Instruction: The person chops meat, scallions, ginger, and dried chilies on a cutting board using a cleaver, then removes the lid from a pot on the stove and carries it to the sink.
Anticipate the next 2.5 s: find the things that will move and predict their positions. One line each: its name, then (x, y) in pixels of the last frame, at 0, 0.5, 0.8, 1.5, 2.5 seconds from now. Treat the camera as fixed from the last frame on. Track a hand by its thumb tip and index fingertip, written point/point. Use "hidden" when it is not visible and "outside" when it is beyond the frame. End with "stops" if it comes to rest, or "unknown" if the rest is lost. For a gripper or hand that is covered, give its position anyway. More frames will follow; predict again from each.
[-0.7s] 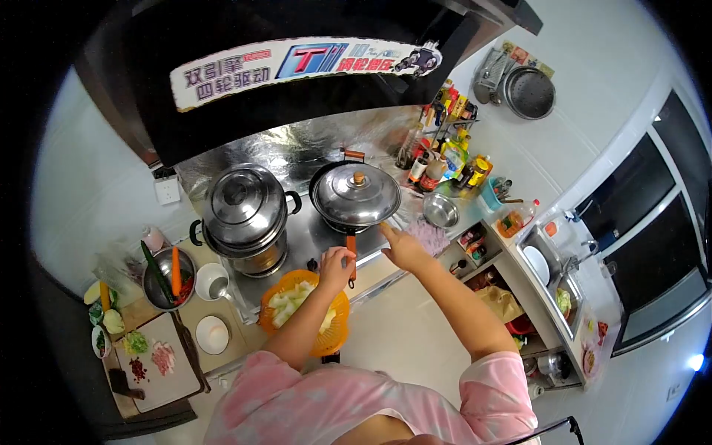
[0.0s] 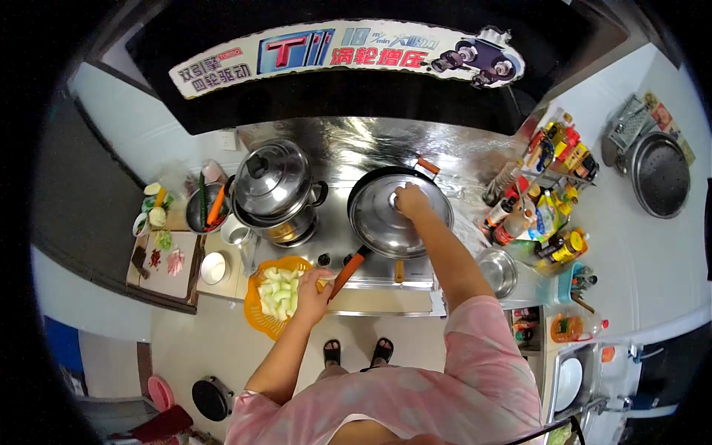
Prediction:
steel wok lid: (403, 215) (451, 253) (516, 344) outside outside
left hand: (332, 283)/(328, 273) (411, 253)/(408, 239) (484, 356)/(493, 350) outside outside
right hand: (398, 199)/(398, 194) (477, 262)/(479, 242) (550, 368)/(541, 353) outside outside

